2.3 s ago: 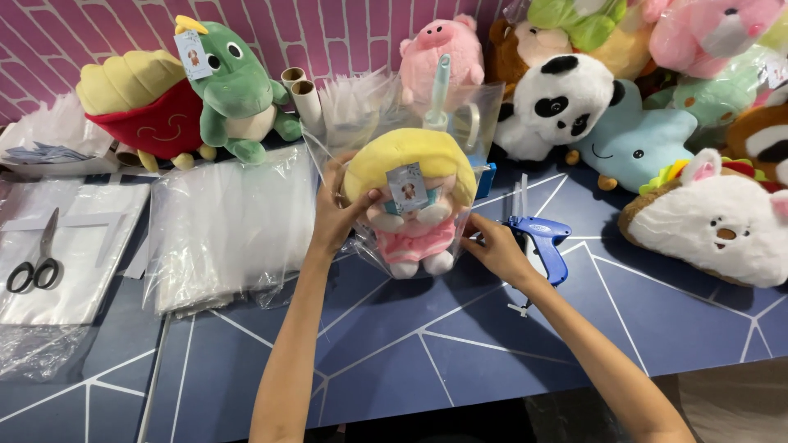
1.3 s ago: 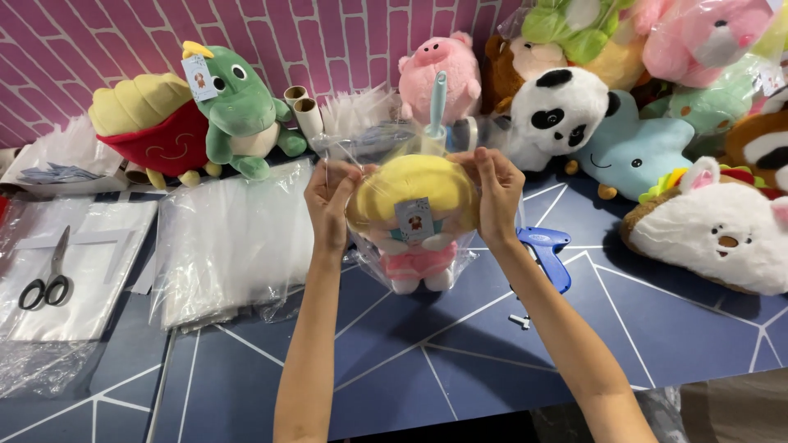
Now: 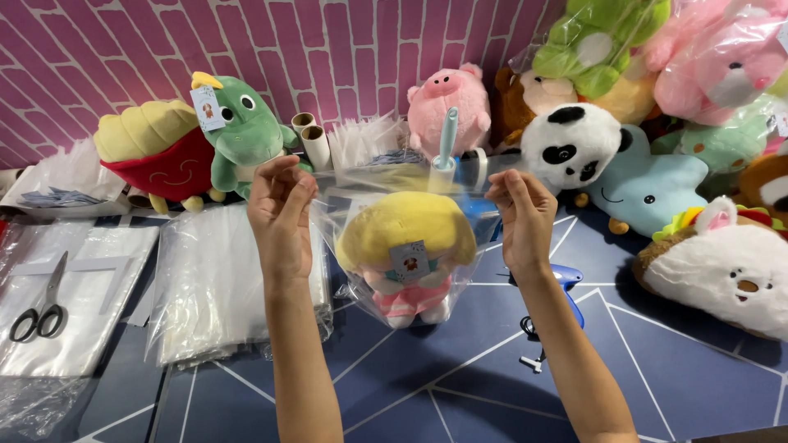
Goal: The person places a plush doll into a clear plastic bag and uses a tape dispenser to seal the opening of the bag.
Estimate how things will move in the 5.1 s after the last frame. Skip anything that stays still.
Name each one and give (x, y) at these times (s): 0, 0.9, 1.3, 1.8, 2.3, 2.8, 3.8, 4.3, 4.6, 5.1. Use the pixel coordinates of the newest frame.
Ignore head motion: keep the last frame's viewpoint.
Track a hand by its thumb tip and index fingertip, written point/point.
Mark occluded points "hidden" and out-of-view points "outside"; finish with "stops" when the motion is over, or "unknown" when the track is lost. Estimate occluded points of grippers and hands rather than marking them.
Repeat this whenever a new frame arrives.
yellow-haired plush doll in clear plastic bag: (408, 250) (404, 251) (409, 252) (406, 253) (399, 252) (391, 236) (353, 280) (358, 267) (385, 238) (385, 237)
left hand: (308, 180)/(295, 160) (294, 173)/(274, 160) (300, 228)/(286, 141) (324, 204)/(332, 206) (437, 265)/(418, 263) (462, 286)/(437, 230) (328, 242)/(343, 246) (291, 227)/(311, 228) (296, 202)/(316, 193) (286, 192)/(306, 188)
right hand: (512, 174)/(493, 177) (524, 169)/(510, 168) (521, 170)/(507, 172) (523, 169)/(509, 169) (505, 176)/(494, 178) (472, 203)/(460, 204) (412, 206)/(401, 189) (440, 192)/(437, 192) (472, 179)/(473, 179) (483, 168)/(476, 175)

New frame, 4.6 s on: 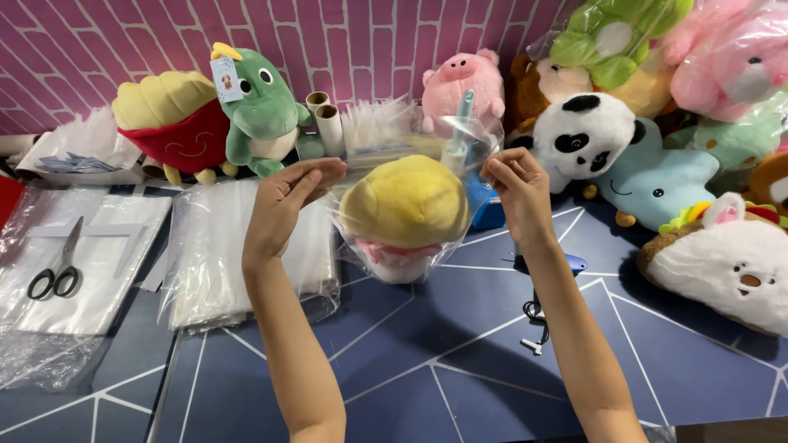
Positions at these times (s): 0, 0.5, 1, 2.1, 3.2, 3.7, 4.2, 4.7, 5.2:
left hand: (319, 170)/(339, 163) (310, 160)/(330, 157) (310, 159)/(330, 156) (304, 162)/(304, 148) (303, 176)/(309, 186) (290, 182)/(310, 187) (307, 181)/(306, 176) (303, 173)/(300, 170) (299, 171)/(299, 173)
right hand: (490, 160)/(491, 160) (502, 149)/(495, 155) (478, 162)/(480, 153) (488, 160)/(497, 155) (500, 153)/(506, 153) (499, 146)/(488, 160) (485, 153)/(488, 148) (487, 146)/(486, 146) (489, 143)/(484, 148)

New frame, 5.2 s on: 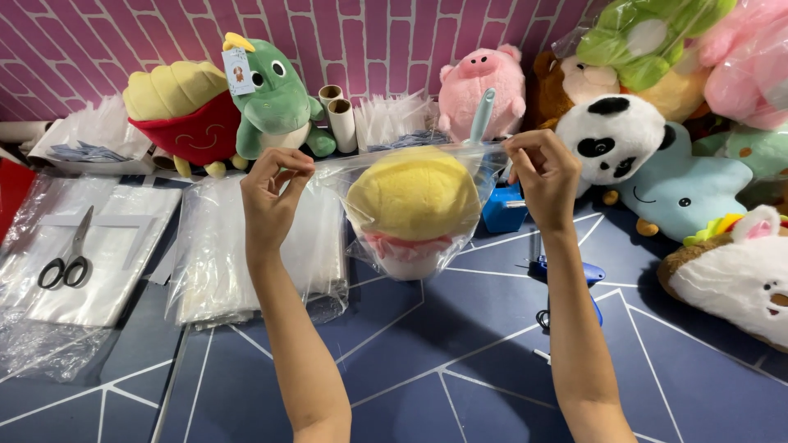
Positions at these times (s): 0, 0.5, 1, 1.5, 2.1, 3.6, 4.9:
left hand: (312, 166)/(312, 169) (307, 166)/(284, 164) (312, 169)/(318, 165) (315, 173)/(310, 158) (313, 165)/(317, 164) (306, 178)/(322, 184) (308, 164)/(308, 171)
right hand: (511, 143)/(506, 148) (507, 149)/(517, 133) (505, 153)/(505, 135) (504, 145)/(507, 131) (508, 144)/(505, 145) (504, 159)/(497, 159) (499, 154)/(507, 164)

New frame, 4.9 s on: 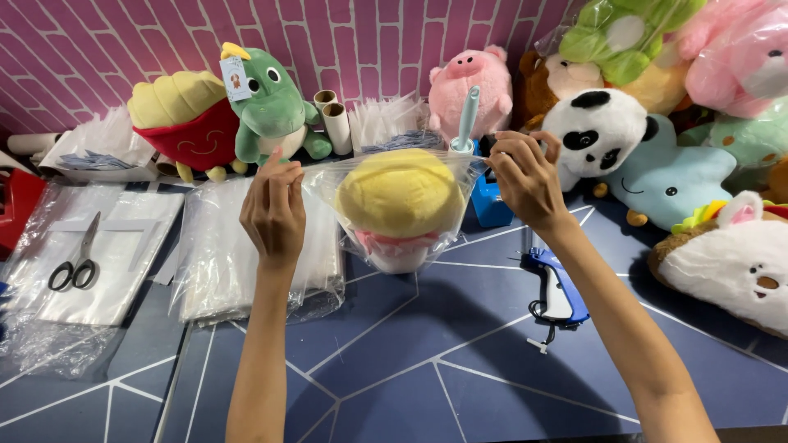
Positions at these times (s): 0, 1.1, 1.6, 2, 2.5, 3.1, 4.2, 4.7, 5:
left hand: (300, 169)/(300, 176) (318, 205)/(324, 209) (323, 211)/(337, 197) (333, 211)/(349, 197) (337, 219)/(346, 199) (393, 215)/(385, 169) (426, 223)/(409, 163) (439, 228)/(406, 164) (445, 236)/(417, 168)
right hand: (485, 154)/(492, 163) (484, 178)/(484, 186) (470, 183)/(468, 191) (466, 191)/(469, 199) (460, 220)/(462, 192) (465, 200)/(449, 179) (443, 209)/(438, 175) stops

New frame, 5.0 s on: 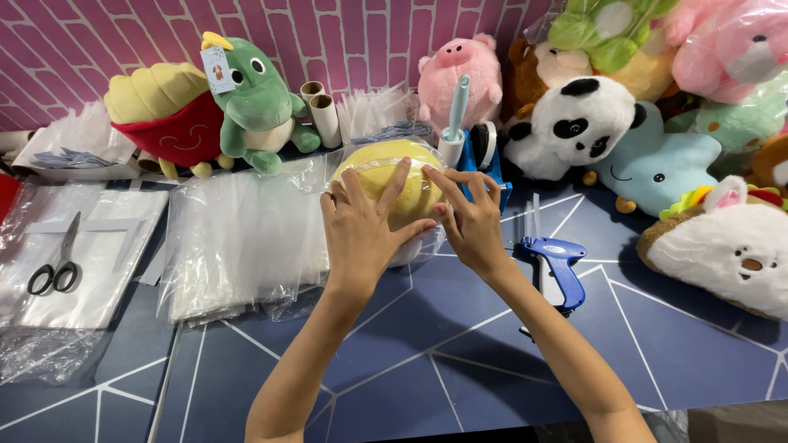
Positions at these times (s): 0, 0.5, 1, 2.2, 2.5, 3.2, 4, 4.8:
strip of clear tape: hidden hidden hidden hidden hidden (497, 189) (527, 180) (479, 178)
right hand: (435, 207)/(427, 169) (507, 188)/(497, 144) (513, 183)/(510, 179) (498, 170)/(495, 177) (501, 173)/(497, 184) (497, 190)/(498, 204) (523, 180)/(530, 179) (480, 185)/(480, 171)

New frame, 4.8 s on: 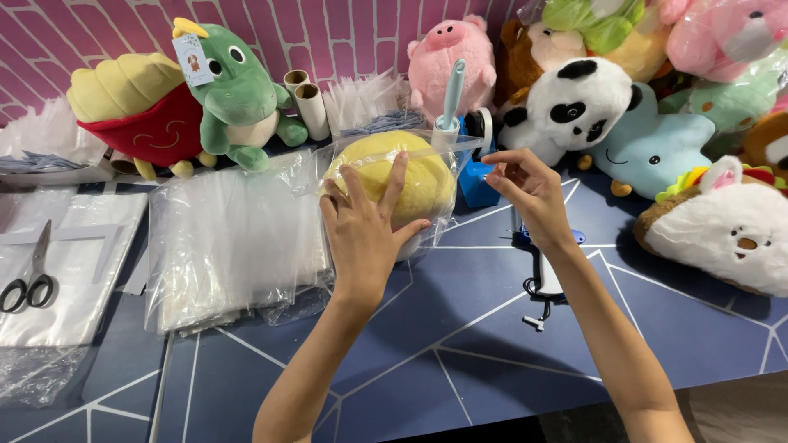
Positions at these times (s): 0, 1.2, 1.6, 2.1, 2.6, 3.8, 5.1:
strip of clear tape: (485, 169) (455, 148) (440, 161) (435, 161) (439, 163) (444, 156) (437, 160)
right hand: (487, 176)/(486, 161) (456, 162)/(462, 122) (447, 166)/(442, 150) (451, 163)/(437, 151) (456, 161)/(440, 154) (478, 146)/(461, 128) (441, 217)/(433, 168)

